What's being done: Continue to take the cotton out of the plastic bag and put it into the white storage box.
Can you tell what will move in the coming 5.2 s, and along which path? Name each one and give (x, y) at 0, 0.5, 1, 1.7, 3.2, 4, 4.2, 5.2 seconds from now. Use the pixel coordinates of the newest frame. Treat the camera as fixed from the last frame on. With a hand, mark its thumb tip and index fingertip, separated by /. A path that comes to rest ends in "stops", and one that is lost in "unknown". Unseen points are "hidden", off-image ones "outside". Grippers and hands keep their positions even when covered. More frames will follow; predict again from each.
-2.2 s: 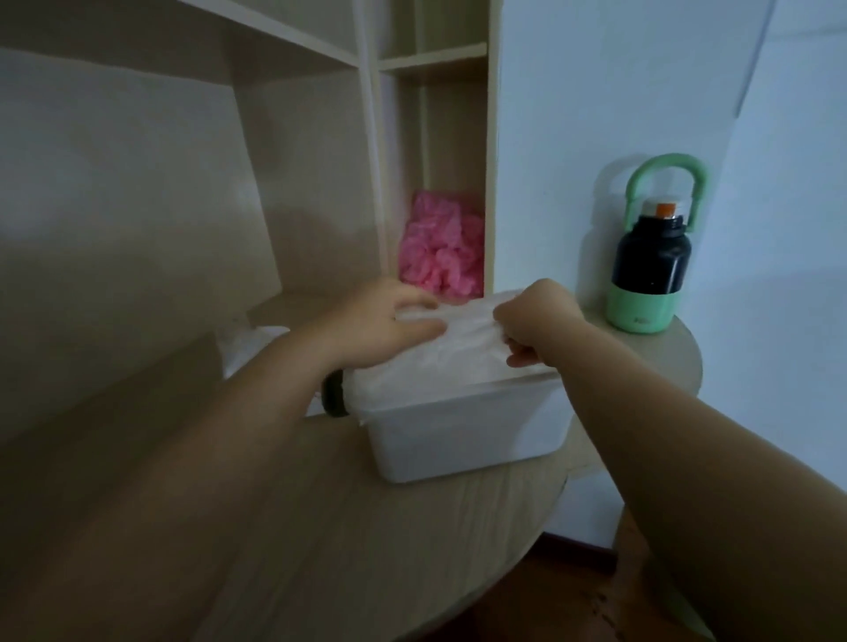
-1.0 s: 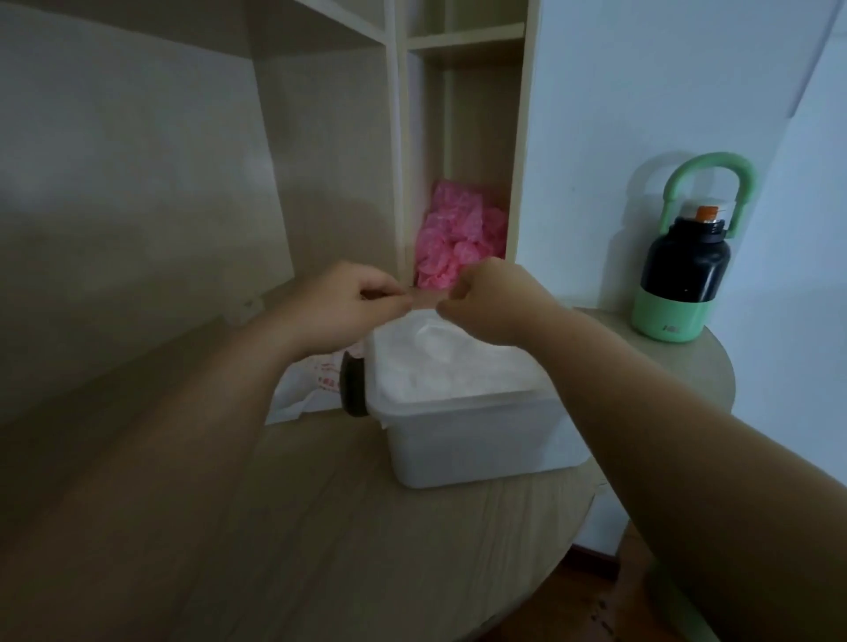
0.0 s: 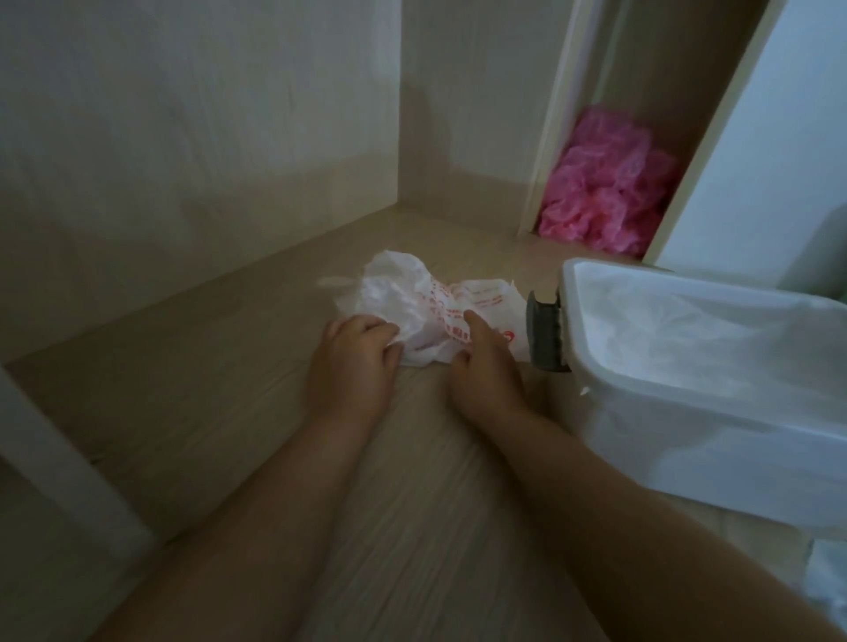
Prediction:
white plastic bag with red print: (443, 315) (447, 319) (457, 311) (457, 312) (454, 311) (504, 308) stops
clear plastic glove: hidden hidden hidden (409, 300) (331, 296) (543, 263) (661, 242) (702, 344)
left hand: (393, 344)/(391, 329) (389, 329)/(392, 319) (399, 326)/(402, 321) (386, 325)/(396, 322) (244, 278)/(259, 285) (538, 129)/(503, 91) (688, 162)/(557, 71) (653, 380)/(632, 366)
right hand: (461, 348)/(460, 311) (470, 336)/(477, 301) (422, 353)/(426, 336) (436, 338)/(436, 360) (450, 325)/(444, 353) (569, 165)/(560, 158) (710, 163)/(683, 156) (740, 404)/(702, 355)

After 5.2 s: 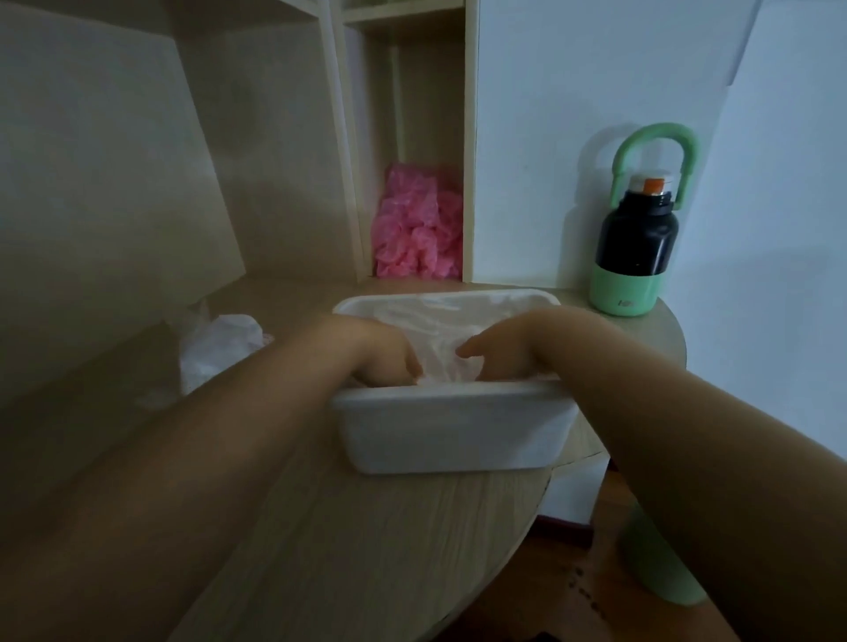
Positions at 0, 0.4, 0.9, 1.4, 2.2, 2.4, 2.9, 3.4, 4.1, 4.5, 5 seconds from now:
white plastic bag with red print: (222, 348) (222, 348) (222, 348) (222, 348) (222, 348) (222, 348) (222, 348) (222, 348) (222, 373) (229, 374) (237, 378)
clear plastic glove: hidden hidden (171, 330) (165, 352) (474, 363) (465, 365) (449, 350) hidden hidden hidden hidden
left hand: (418, 385)/(417, 377) (422, 359)/(410, 362) (206, 362)/(207, 330) (158, 276)/(147, 278) (442, 368)/(432, 333) (448, 361)/(439, 345) (421, 376)/(430, 344) (242, 326)/(245, 302) (203, 400)/(208, 401) (167, 401)/(179, 404) (185, 400)/(197, 400)
right hand: (468, 387)/(457, 354) (466, 347)/(472, 337) (228, 332)/(229, 317) (164, 334)/(182, 322) (530, 318)/(543, 320) (480, 333)/(487, 290) (470, 383)/(466, 335) (303, 317)/(305, 305) (240, 404)/(231, 357) (247, 414)/(242, 366) (222, 416)/(233, 410)

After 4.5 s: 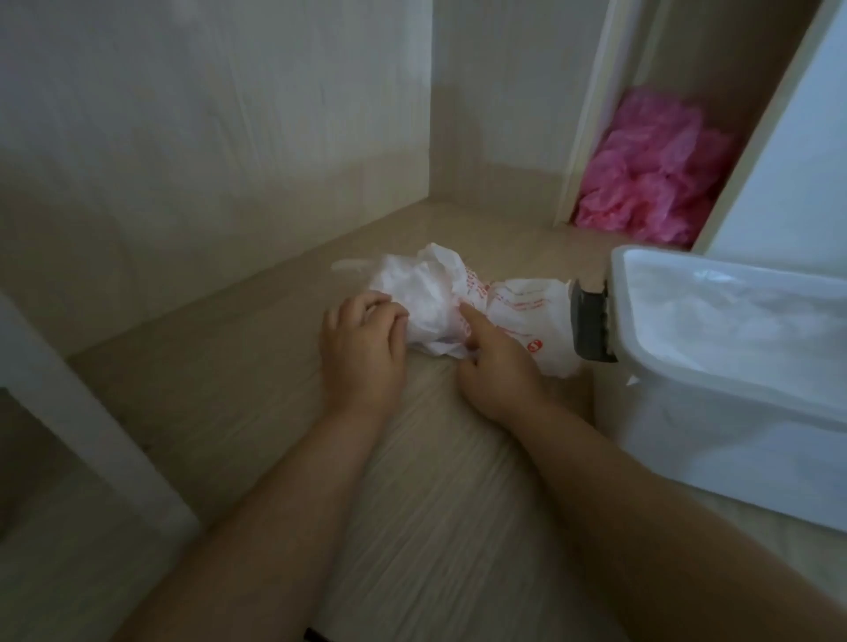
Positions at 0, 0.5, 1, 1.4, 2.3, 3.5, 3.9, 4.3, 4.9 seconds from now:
white plastic bag with red print: (476, 304) (494, 313) (494, 312) (504, 342) stops
clear plastic glove: hidden hidden (417, 281) (389, 242) (467, 290) (768, 339) (785, 342) hidden hidden
clear plastic glove: hidden hidden hidden hidden (415, 460) (415, 460) (415, 460) (415, 460) (491, 350)
left hand: (399, 315)/(401, 320) (419, 319)/(424, 322) (377, 303)/(392, 304) (339, 201)/(350, 205) (423, 314)/(388, 223) (707, 369)/(729, 324) (757, 343)/(763, 287) (473, 442)/(462, 395) (537, 263)/(552, 275)
right hand: (460, 349)/(459, 296) (447, 346)/(450, 340) (443, 365)/(442, 302) (424, 254)/(439, 217) (505, 225)/(505, 228) (801, 398)/(765, 321) (814, 319)/(797, 275) (538, 309)/(510, 284) (556, 309)/(537, 270)

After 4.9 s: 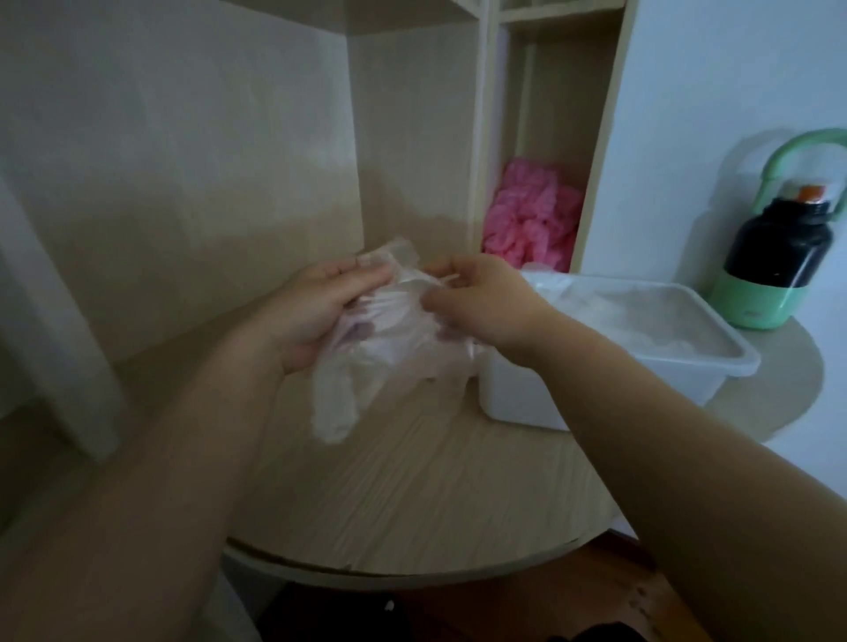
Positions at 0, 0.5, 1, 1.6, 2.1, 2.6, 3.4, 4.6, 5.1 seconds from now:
white plastic bag with red print: (412, 347) (412, 347) (412, 347) (412, 347) (412, 347) (412, 347) (416, 323) (425, 336) (425, 333)
clear plastic glove: (384, 338) (508, 287) (588, 302) (579, 323) (537, 321) hidden hidden hidden hidden
left hand: (397, 276)/(409, 283) (475, 237)/(467, 238) (599, 254)/(582, 223) (539, 350)/(558, 331) (509, 274)/(514, 258) (367, 363)/(362, 329) (365, 340)/(369, 340) (366, 342)/(371, 339) (387, 363)/(379, 346)
right hand: (419, 306)/(409, 284) (525, 217)/(519, 232) (645, 263)/(638, 270) (601, 361)/(592, 311) (539, 277)/(535, 253) (386, 337)/(378, 299) (395, 355)/(404, 315) (389, 358)/(383, 324) (389, 352)/(394, 358)

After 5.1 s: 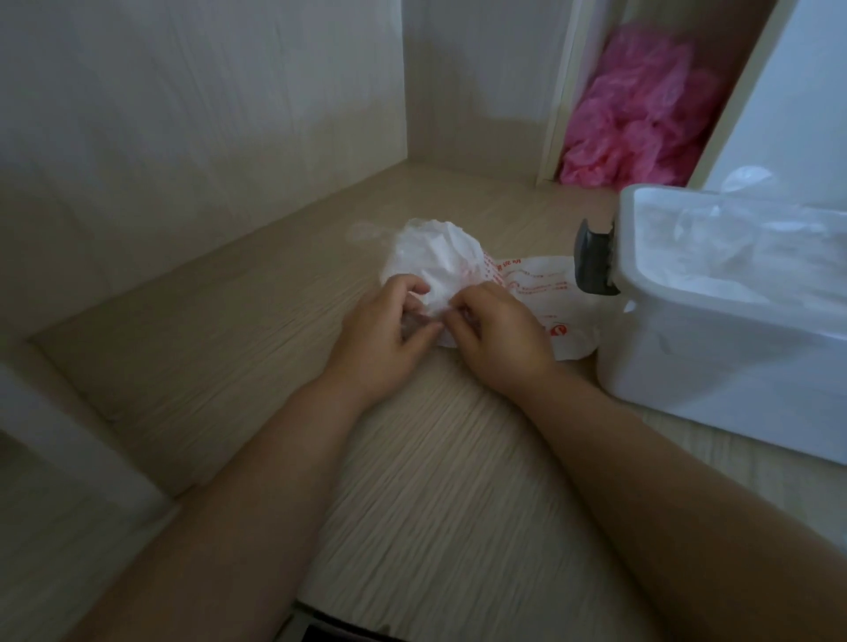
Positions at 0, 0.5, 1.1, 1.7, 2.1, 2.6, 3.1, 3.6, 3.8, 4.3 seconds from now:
white plastic bag with red print: (496, 285) (495, 286) (606, 322) (606, 322) (606, 322) (606, 322) (606, 322) (606, 322) (606, 322) (477, 298)
clear plastic glove: (426, 267) (384, 260) (488, 249) (651, 116) (767, 129) (788, 253) (822, 263) (793, 268) hidden hidden
left hand: (439, 320)/(429, 295) (353, 244)/(349, 244) (509, 208)/(506, 164) (630, 122)/(639, 137) (581, 62)/(601, 79) (825, 172)/outside (746, 295)/(779, 232) (763, 231)/(767, 188) (572, 171)/(593, 159) (431, 298)/(428, 307)
right hand: (442, 305)/(448, 311) (437, 338)/(429, 287) (532, 125)/(530, 128) (783, 39)/(735, 75) outside outside (839, 297)/(845, 236) outside/(815, 197) (672, 188)/(637, 157) (495, 299)/(476, 247)

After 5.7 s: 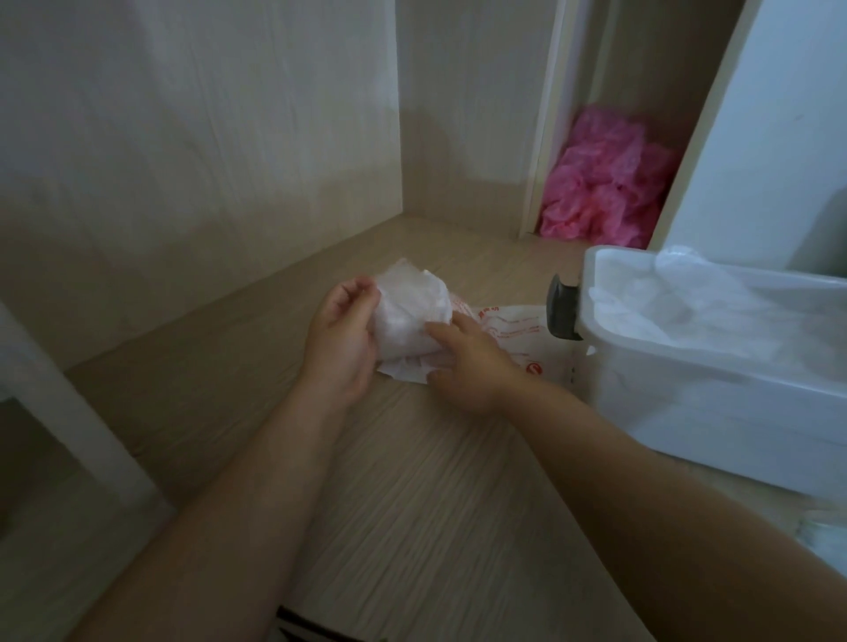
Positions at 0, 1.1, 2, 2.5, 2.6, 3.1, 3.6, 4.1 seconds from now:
white plastic bag with red print: (476, 331) (492, 361) (492, 361) (492, 361) (492, 361) (492, 361) (473, 337) (477, 336)
clear plastic glove: (404, 307) (600, 240) (747, 311) (719, 319) (719, 319) hidden hidden hidden
clear plastic glove: hidden hidden hidden hidden hidden hidden (399, 318) (352, 303)
left hand: (376, 291)/(379, 288) (578, 201)/(575, 194) (711, 342)/(719, 278) (687, 321)/(707, 278) (656, 262)/(680, 222) (419, 356)/(415, 312) (369, 328)/(379, 330) (309, 255)/(309, 264)
right hand: (425, 364)/(419, 318) (699, 168)/(707, 205) (765, 336)/(764, 273) (771, 311)/(739, 270) (735, 266)/(707, 241) (458, 333)/(440, 287) (418, 381)/(427, 327) (405, 373)/(416, 328)

